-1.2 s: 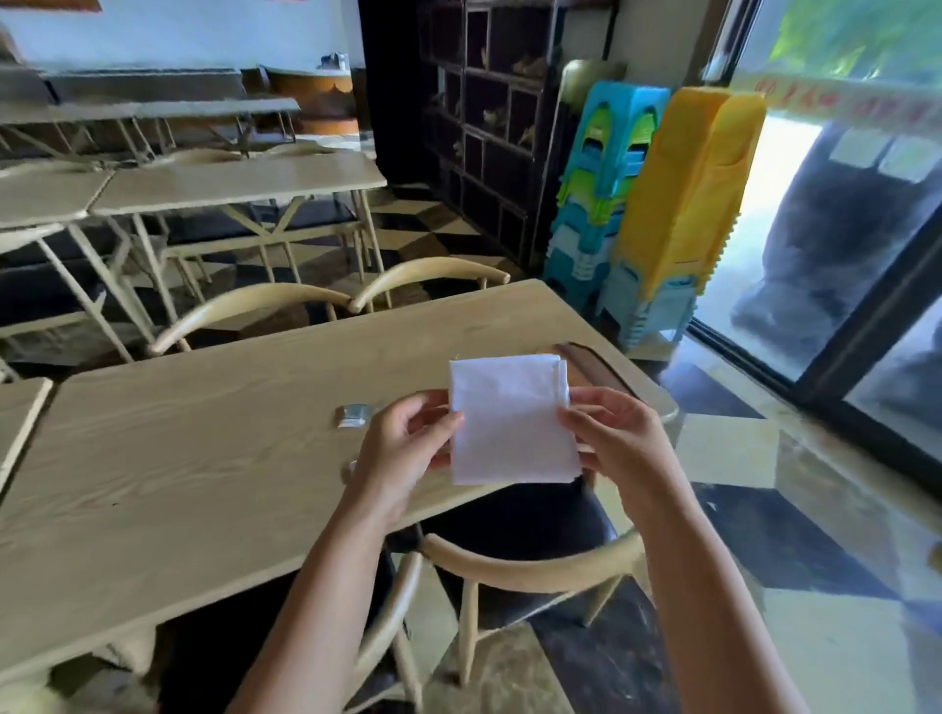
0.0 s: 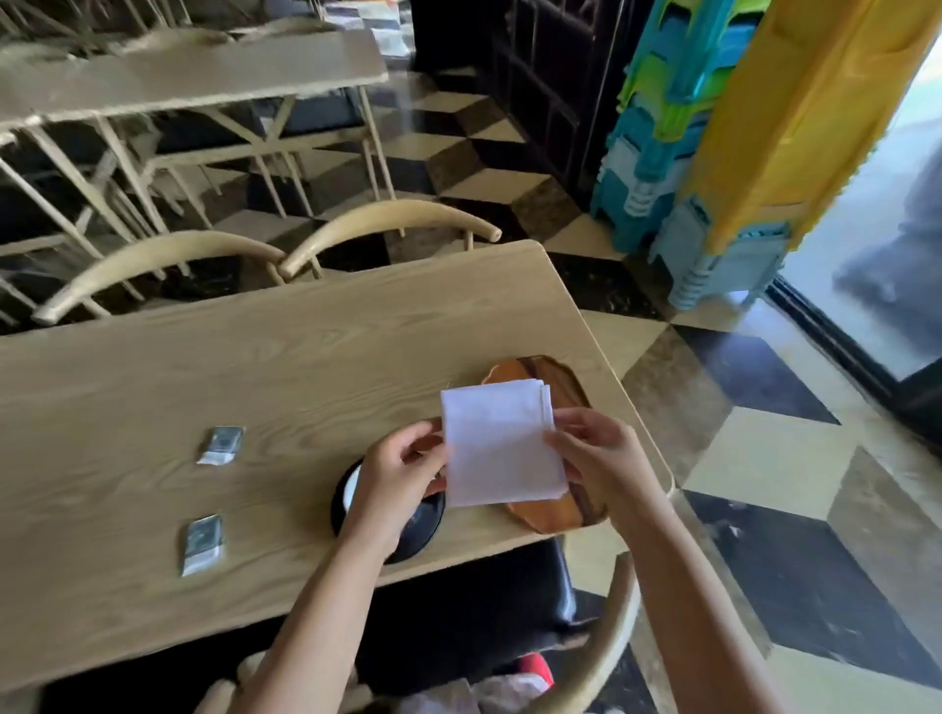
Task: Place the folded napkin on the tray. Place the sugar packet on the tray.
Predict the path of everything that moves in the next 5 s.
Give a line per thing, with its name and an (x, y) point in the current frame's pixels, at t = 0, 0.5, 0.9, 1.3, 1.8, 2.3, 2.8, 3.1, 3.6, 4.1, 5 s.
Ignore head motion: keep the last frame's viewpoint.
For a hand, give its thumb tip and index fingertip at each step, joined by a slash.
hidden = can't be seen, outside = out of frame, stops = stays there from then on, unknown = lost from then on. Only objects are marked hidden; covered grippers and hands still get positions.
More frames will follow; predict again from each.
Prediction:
folded white napkin: (502, 443) (543, 417) (540, 415) (534, 411) stops
gray and white sugar packet: (222, 445) (222, 445) (222, 445) (222, 445) (222, 445) (222, 445) (222, 445) (218, 445) (224, 447) (225, 456) (177, 438)
gray and white sugar packet: (202, 543) (202, 543) (202, 543) (202, 543) (202, 543) (202, 543) (202, 543) (215, 535) (214, 534) (192, 533) (156, 471)
left hand: (449, 447)/(456, 430) (511, 415)/(507, 406) (513, 417)/(499, 380) (537, 429)/(521, 391) (502, 407)/(491, 390) (217, 508)/(213, 492) (176, 544)/(162, 556) (200, 544)/(187, 554) (207, 539)/(185, 552) (184, 551)/(178, 563) (132, 448)/(142, 440)
right hand: (546, 435)/(540, 425) (575, 404)/(570, 396) (571, 409)/(577, 379) (557, 422)/(554, 385) (524, 397)/(523, 380) (261, 431)/(261, 416) (206, 460)/(217, 440) (202, 458)/(227, 429) (210, 452)/(226, 436) (220, 443)/(217, 443) (157, 427)/(115, 407)

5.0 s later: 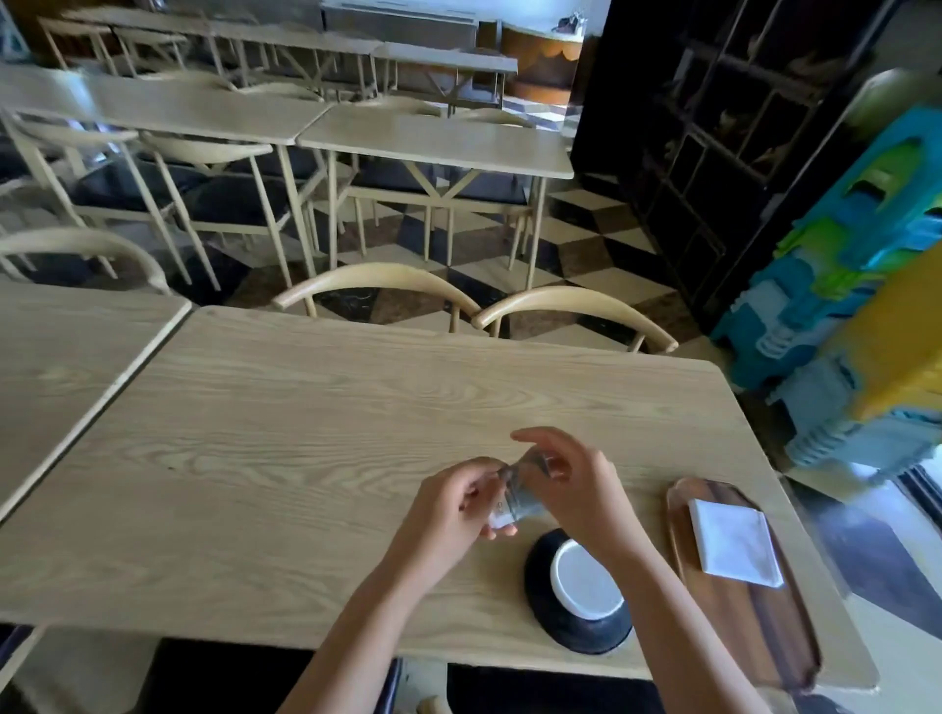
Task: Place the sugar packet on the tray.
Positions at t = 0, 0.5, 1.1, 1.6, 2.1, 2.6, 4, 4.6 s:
gray and white sugar packet: (527, 480) (634, 506) (838, 570) (793, 636) (776, 630) (768, 633) (770, 625) (764, 623)
gray and white sugar packet: (505, 504) (621, 487) (711, 569) (766, 618) (738, 627) (743, 630) (740, 622) (738, 618)
left hand: (502, 479)/(520, 477) (636, 528)/(641, 513) (853, 578)/(857, 567) (765, 625)/(770, 618) (733, 627)/(713, 601) (739, 649)/(753, 624) (742, 652)/(744, 616) (740, 645)/(741, 611)
right hand: (520, 467)/(507, 442) (655, 501)/(657, 505) (854, 575)/(877, 572) (802, 632)/(807, 625) (783, 621)/(798, 611) (783, 656)/(770, 612) (778, 643)/(770, 610) (774, 646)/(768, 613)

